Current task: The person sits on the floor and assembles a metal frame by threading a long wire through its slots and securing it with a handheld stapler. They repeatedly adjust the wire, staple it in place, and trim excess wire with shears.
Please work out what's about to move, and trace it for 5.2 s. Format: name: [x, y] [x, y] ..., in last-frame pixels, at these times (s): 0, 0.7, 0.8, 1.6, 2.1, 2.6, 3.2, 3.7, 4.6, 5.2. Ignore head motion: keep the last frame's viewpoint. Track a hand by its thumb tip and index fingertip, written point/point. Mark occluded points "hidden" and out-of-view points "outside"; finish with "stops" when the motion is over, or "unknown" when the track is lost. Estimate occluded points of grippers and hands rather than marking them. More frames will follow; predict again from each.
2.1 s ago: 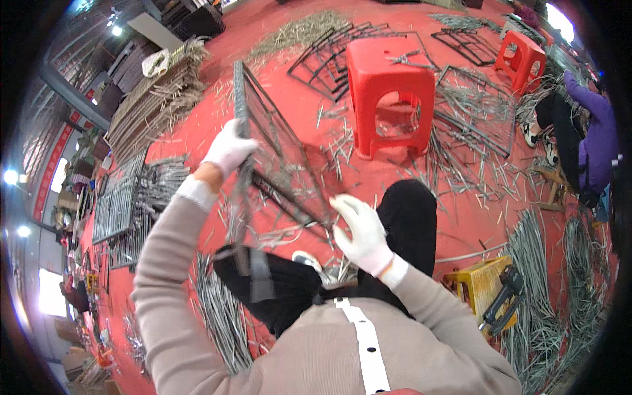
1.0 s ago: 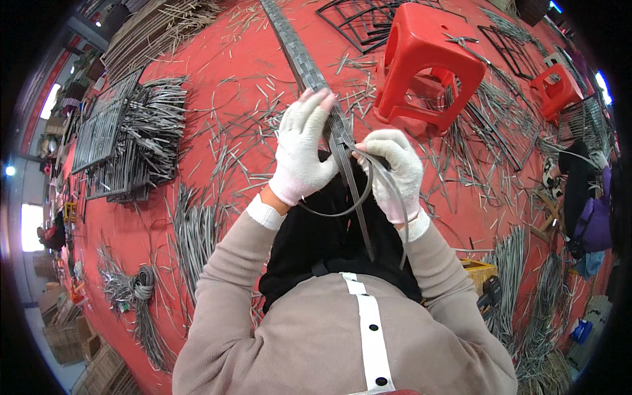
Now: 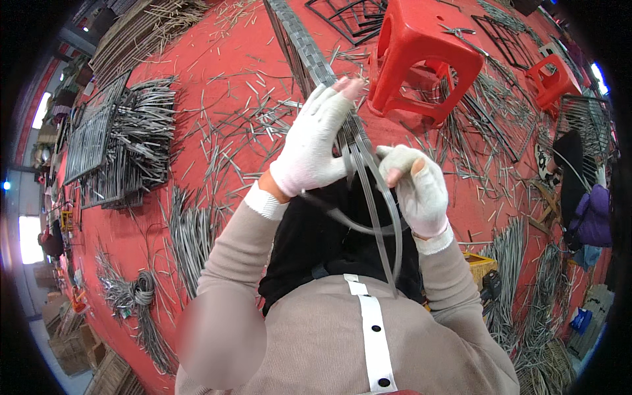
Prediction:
metal frame with grey woven strips: [316, 74] [310, 57] [310, 51] [312, 60] [300, 57] [323, 90] [327, 99] [333, 102] [334, 101] [331, 106]
left hand: [369, 158]/[362, 87] [369, 145]/[358, 78] [372, 156]/[357, 80] [364, 156]/[363, 87] [362, 145]/[367, 100] [318, 137]/[319, 138] [321, 135]/[352, 151] [355, 145]/[361, 153] [360, 161]/[371, 161] [356, 154]/[366, 161]
right hand: [397, 159]/[390, 158] [396, 143]/[374, 146] [394, 150]/[373, 149] [387, 168]/[371, 168] [348, 134]/[338, 137] [382, 158]/[374, 148] [366, 159]/[354, 169] [410, 148]/[389, 154] [360, 193]/[355, 203] [445, 233]/[451, 215]

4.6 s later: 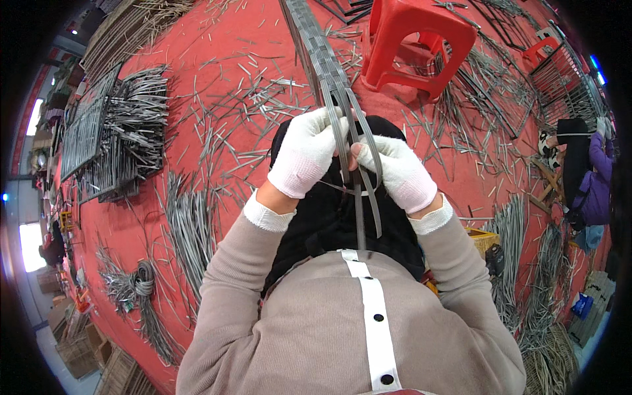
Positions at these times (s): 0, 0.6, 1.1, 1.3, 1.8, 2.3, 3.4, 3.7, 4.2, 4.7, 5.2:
metal frame with grey woven strips: [321, 59] [319, 68] [321, 63] [323, 64] [326, 66] [324, 70] [317, 57] [311, 60] [309, 76] [308, 67] [304, 64]
black handheld stapler: [495, 261] [495, 261] [495, 260] [494, 237] [385, 177] [381, 171] [497, 268] stops
metal shears: [449, 7] [449, 7] [449, 7] [449, 7] [449, 7] [449, 7] [449, 7] [449, 7] [469, 71] [388, 122] [370, 108]
left hand: [350, 115]/[363, 118] [347, 114]/[358, 121] [350, 115]/[359, 122] [352, 113]/[361, 121] [346, 110]/[355, 116] [349, 113]/[359, 118] [317, 127]/[325, 136] [324, 137]/[331, 148] [337, 130]/[347, 138] [336, 132]/[345, 145] [334, 137]/[342, 153]
right hand: [353, 150]/[348, 162] [445, 199]/[451, 182] [483, 267]/[495, 266] [486, 238]/[485, 241] [383, 188]/[388, 143] [384, 177]/[388, 143] [486, 206]/[500, 199] [466, 35]/[463, 19] [470, 79]/[466, 74] [395, 142]/[381, 129] [385, 123]/[373, 104]

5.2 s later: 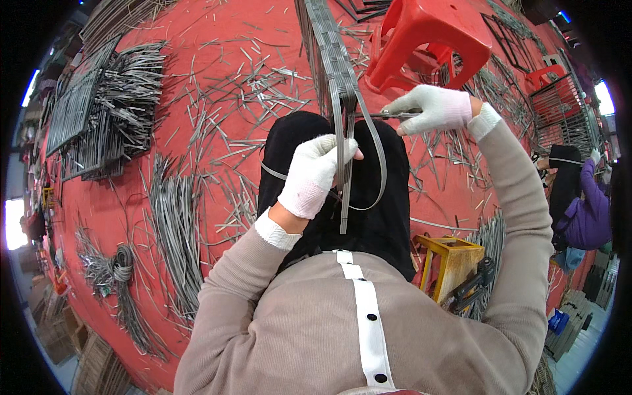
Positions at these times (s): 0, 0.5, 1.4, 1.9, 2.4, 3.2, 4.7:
metal frame with grey woven strips: [330, 59] [339, 54] [322, 55] [328, 92] [316, 80] [294, 9] [290, 40]
metal shears: [387, 116] [388, 119] [416, 181] [424, 204] stops
left hand: [350, 141]/[356, 158] [344, 145]/[352, 157] outside outside outside [292, 49]/[305, 64] outside
right hand: [401, 133]/[388, 110] [405, 133]/[393, 117] [394, 178]/[383, 192] [367, 229]/[383, 153] [344, 144]/[345, 81] [287, 13]/[286, 22] [287, 14]/[288, 37]

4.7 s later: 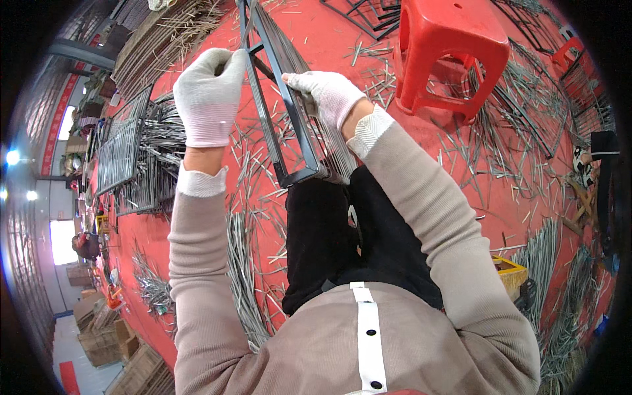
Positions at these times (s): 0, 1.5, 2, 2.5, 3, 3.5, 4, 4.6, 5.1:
metal frame with grey woven strips: [291, 104] [309, 113] [318, 115] [314, 113] [315, 110] [310, 123] [293, 99] [287, 110] [297, 115]
left hand: [235, 55]/[235, 58] [305, 153]/[289, 175] [304, 162]/[293, 187] [316, 172]/[292, 187] [300, 178]/[294, 174] [288, 115]/[306, 111] [291, 113]/[300, 102] [305, 172]/[313, 140] [312, 172]/[327, 146]
right hand: [283, 74]/[291, 96] [323, 165]/[340, 180] [321, 164]/[337, 176] [328, 175]/[336, 189] [331, 187]/[335, 185] [339, 203]/[349, 196] [335, 191]/[334, 197] [336, 228]/[344, 222] [334, 220]/[339, 216]

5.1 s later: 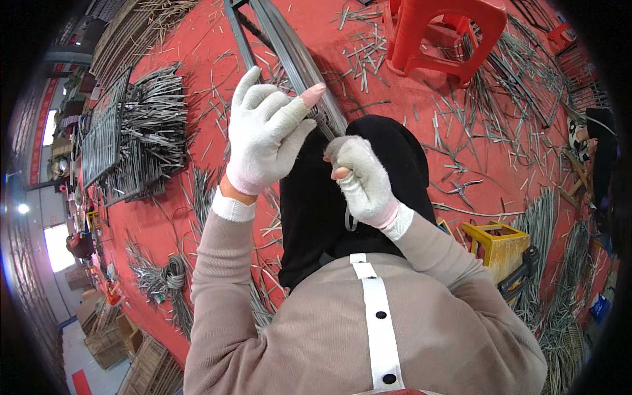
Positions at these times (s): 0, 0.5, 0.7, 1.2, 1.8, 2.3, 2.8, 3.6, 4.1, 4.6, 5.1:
metal frame with grey woven strips: [286, 59] [289, 71] [281, 62] [300, 63] [310, 59] [315, 59] [312, 60] [307, 67] [299, 92] [297, 81] [290, 63]
black handheld stapler: [522, 272] [522, 272] [522, 272] [528, 261] [481, 174] [400, 181] [391, 180] [525, 252] stops
metal shears: [461, 191] [461, 191] [461, 191] [461, 191] [461, 191] [461, 191] [461, 191] [461, 191] [461, 191] [466, 139] [389, 107]
left hand: [305, 123]/[322, 90] [309, 129]/[319, 129] [318, 119]/[334, 118] [341, 118]/[340, 112] [354, 106]/[352, 105] [349, 106]/[347, 97] [350, 110]/[347, 109] [293, 132]/[302, 129] [296, 155]/[302, 136] [329, 134]/[332, 131] [332, 124]/[337, 114]
right hand: [334, 174]/[339, 170] [360, 230]/[362, 221] [426, 230]/[429, 216] [517, 269]/[522, 271] [461, 189]/[461, 189] [391, 186]/[392, 159] [398, 174]/[390, 159] [516, 259]/[531, 253] [457, 206]/[460, 205] [466, 159]/[455, 138] [403, 123]/[395, 110]

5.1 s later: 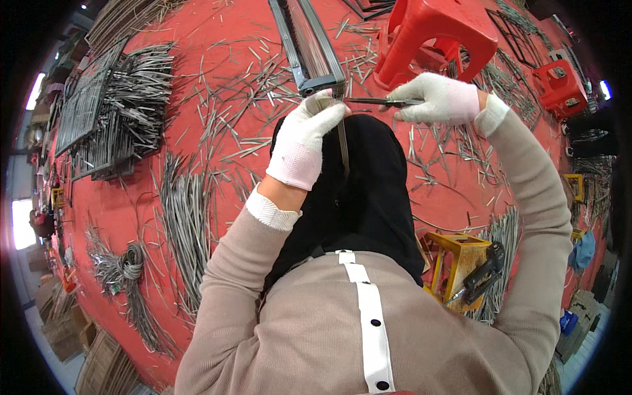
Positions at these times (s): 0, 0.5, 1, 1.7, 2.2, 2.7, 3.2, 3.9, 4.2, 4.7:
metal frame with grey woven strips: [308, 44] [308, 47] [308, 46] [307, 40] [344, 23] [328, 22] [302, 80] [293, 78] [282, 75] [283, 71]
metal shears: [385, 102] [379, 92] [360, 50] hidden hidden hidden hidden hidden hidden hidden
loose grey wicker strip: hidden hidden hidden hidden hidden hidden hidden [208, 187] [205, 188] [188, 162]
left hand: [336, 104]/[340, 98] [338, 109]/[339, 100] [330, 98]/[329, 90] [277, 101]/[264, 67] outside outside [144, 79]/[142, 78] [216, 194]/[210, 190] [206, 190]/[206, 193] [184, 166]/[187, 161]
right hand: [397, 116]/[388, 106] [394, 109]/[387, 97] [339, 57]/[328, 58] [420, 145]/[425, 142] [350, 101]/[376, 69] outside [343, 15]/[334, 5] [391, 10]/[383, 1] [373, 12]/[364, 3] [373, 21]/[359, 2]

